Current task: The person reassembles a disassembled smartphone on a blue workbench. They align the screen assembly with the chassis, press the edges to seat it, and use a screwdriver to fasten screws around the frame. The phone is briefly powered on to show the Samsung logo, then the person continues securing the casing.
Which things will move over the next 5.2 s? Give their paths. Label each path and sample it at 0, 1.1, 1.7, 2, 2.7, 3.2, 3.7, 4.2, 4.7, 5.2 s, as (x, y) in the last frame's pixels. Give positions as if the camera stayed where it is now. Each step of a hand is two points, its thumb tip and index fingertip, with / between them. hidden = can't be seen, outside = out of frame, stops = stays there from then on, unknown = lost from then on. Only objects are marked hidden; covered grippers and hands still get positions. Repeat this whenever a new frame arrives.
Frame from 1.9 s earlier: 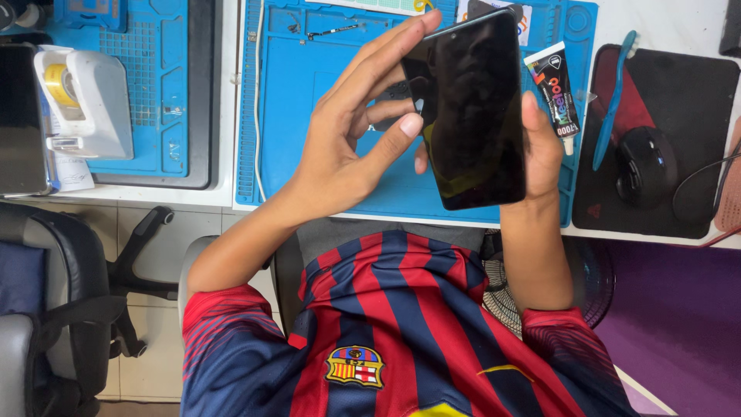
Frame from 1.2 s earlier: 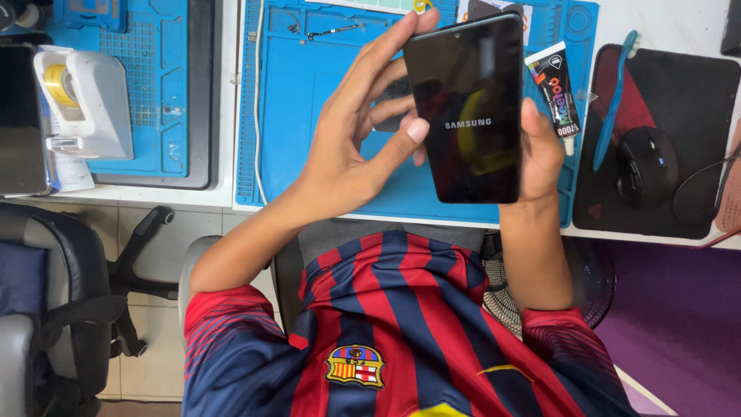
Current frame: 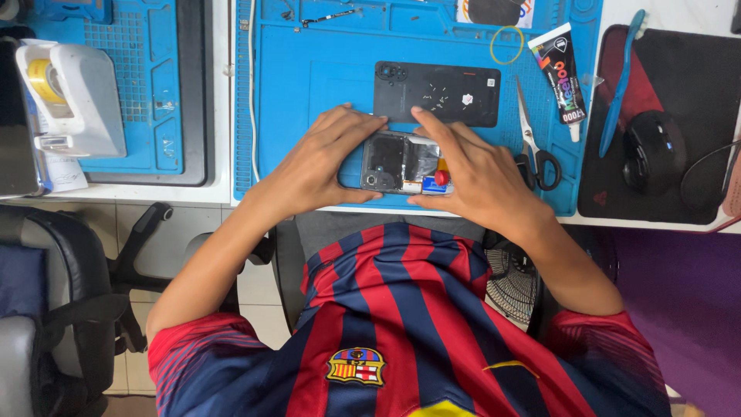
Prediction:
silver precision screwdriver with red cap: (442, 174) (456, 25) (456, 37) (476, 74) (506, 83) (486, 102) (491, 109) (490, 120) (483, 118) (416, 124)
left hand: (376, 199)/(386, 120) (380, 201)/(390, 117) (393, 164)/(389, 109) (398, 125)/(400, 108) (401, 134)/(391, 123) (405, 142)/(398, 130) (405, 145)/(401, 131) (401, 144)/(401, 130) (406, 145)/(408, 123) (366, 108)/(372, 93)
right hand: (413, 203)/(418, 108) (438, 40)/(448, 31) (436, 57)/(449, 35) (433, 91)/(459, 70) (460, 93)/(535, 48) (448, 108)/(566, 60) (454, 118)/(566, 70) (452, 129)/(565, 90) (442, 138)/(527, 82) (405, 140)/(422, 89)

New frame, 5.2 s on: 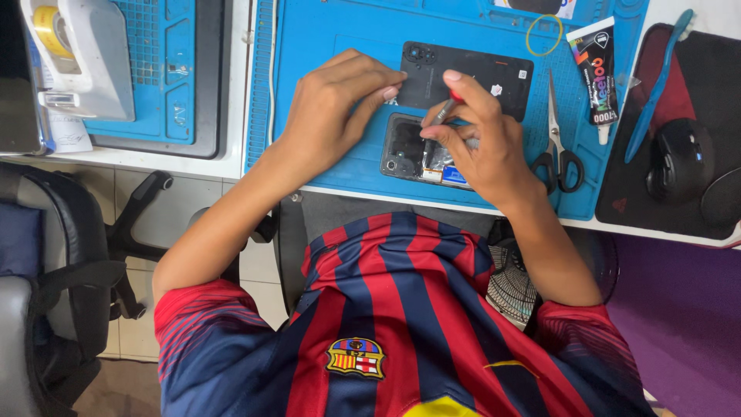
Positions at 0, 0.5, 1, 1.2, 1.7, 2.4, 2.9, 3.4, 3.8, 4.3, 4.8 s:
silver precision screwdriver with red cap: (442, 115) (456, 145) (442, 145) (437, 138) (433, 112) (470, 95) (470, 91) (466, 96) (423, 86) (417, 89) (394, 115)
left hand: (393, 92)/(401, 77) (437, 80)/(439, 72) (448, 88)/(447, 82) (445, 84)/(445, 78) (404, 104)/(407, 79) (399, 113)/(391, 88) (395, 111)/(386, 88) (396, 108)/(385, 81) (377, 80)/(377, 56) (380, 68)/(381, 42) (415, 52)/(414, 46)
right hand: (428, 131)/(455, 77) (428, 141)/(452, 119) (428, 133)/(435, 118) (429, 129)/(438, 114) (432, 114)/(439, 87) (478, 89)/(523, 56) (489, 81)/(533, 47) (460, 95)/(516, 59) (412, 88)/(433, 48) (406, 90)/(421, 52) (394, 112)/(392, 92)

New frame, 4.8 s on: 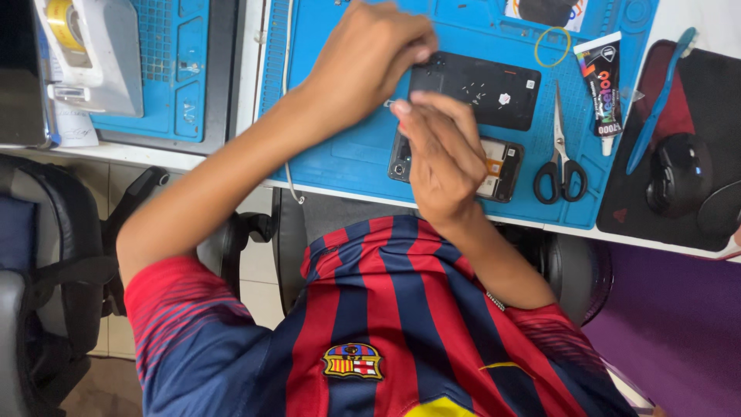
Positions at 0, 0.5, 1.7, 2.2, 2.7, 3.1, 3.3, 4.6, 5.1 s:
silver precision screwdriver with red cap: (402, 118) hidden (408, 97) (453, 84) (440, 90) (444, 89) (431, 91) (390, 134) (395, 121)
left hand: (423, 56)/(421, 50) (447, 90)/(444, 82) (408, 65)/(405, 51) (403, 127)/(395, 96) (403, 127)/(403, 94) (401, 131)/(401, 96) (402, 132)/(400, 95) (443, 91)/(448, 80) (443, 96)/(442, 89)
right hand: (402, 115)/(401, 96) (382, 123)/(396, 103) (403, 95)/(408, 64) (462, 77)/(494, 28) (450, 80)/(468, 35) (452, 80)/(470, 39) (429, 86)/(447, 40) (383, 129)/(389, 108) (373, 136)/(371, 115)

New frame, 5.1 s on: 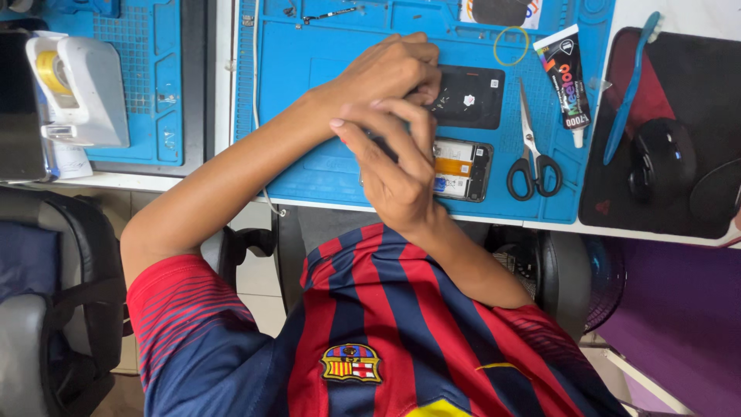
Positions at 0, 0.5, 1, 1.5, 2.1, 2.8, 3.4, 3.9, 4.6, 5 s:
silver precision screwdriver with red cap: (362, 130) (367, 117) (404, 110) (398, 108) (383, 125) (357, 164) (354, 160) (351, 155) (423, 112) (417, 112)
left hand: (419, 101)/(418, 95) (352, 100)/(350, 88) (367, 137)/(360, 128) (377, 145)/(367, 137) (352, 129)/(350, 121) (391, 98)/(389, 86) (434, 93)/(432, 84) (403, 93)/(399, 80) (377, 136)/(365, 106) (380, 139)/(364, 103)
right hand: (346, 145)/(337, 125) (356, 125)/(359, 96) (407, 104)/(422, 68) (399, 104)/(413, 59) (371, 132)/(374, 92) (354, 155)/(348, 135) (339, 160)/(344, 139) (348, 152)/(344, 132) (433, 103)/(462, 60) (415, 111)/(439, 70)

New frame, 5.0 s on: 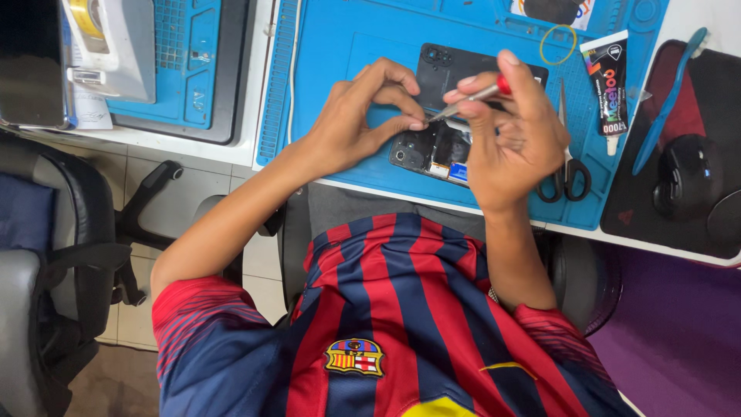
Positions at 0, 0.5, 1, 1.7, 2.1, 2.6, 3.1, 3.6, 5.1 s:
silver precision screwdriver with red cap: (470, 100) (457, 125) (446, 141) hidden hidden hidden (430, 155) (538, 112) (442, 107)
left hand: (417, 125)/(409, 85) (416, 111)/(424, 78) (420, 85)/(429, 58) (461, 110)/(459, 101) (467, 102)/(462, 96) (466, 104)/(463, 91) (466, 97)/(464, 93) (460, 86)/(455, 76) (403, 151)/(412, 112)
right hand: (467, 98)/(504, 57) (449, 124)/(471, 87) (433, 146)/(446, 116) (417, 162)/(431, 147) (422, 155)/(432, 142) (421, 152)/(430, 137) (427, 150)/(438, 137) (550, 108)/(605, 81) (447, 100)/(458, 58)

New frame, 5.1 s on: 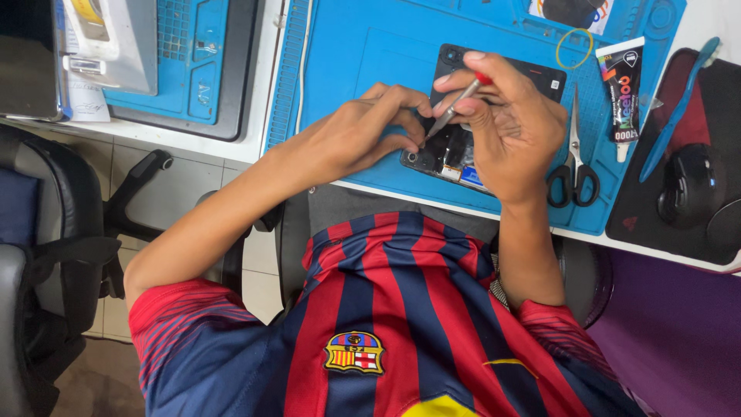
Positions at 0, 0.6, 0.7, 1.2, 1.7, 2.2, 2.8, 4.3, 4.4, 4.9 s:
silver precision screwdriver with red cap: (455, 108) (441, 126) (438, 128) hidden hidden hidden hidden (487, 101) (484, 101) (482, 104)
left hand: (410, 151)/(422, 111) (404, 125)/(416, 92) (404, 123)/(417, 90) (446, 87)/(447, 75) (474, 101)/(478, 93) (471, 92)/(473, 90) (475, 84)/(474, 80) (413, 114)/(411, 112) stops
right hand: (460, 101)/(473, 58) (441, 118)/(446, 90) (438, 121)/(443, 95) (407, 155)/(414, 137) (408, 151)/(413, 130) (412, 146)/(418, 133) (488, 132)/(508, 116) (496, 96)/(552, 53) (496, 97)/(552, 53) (485, 103)/(539, 64)

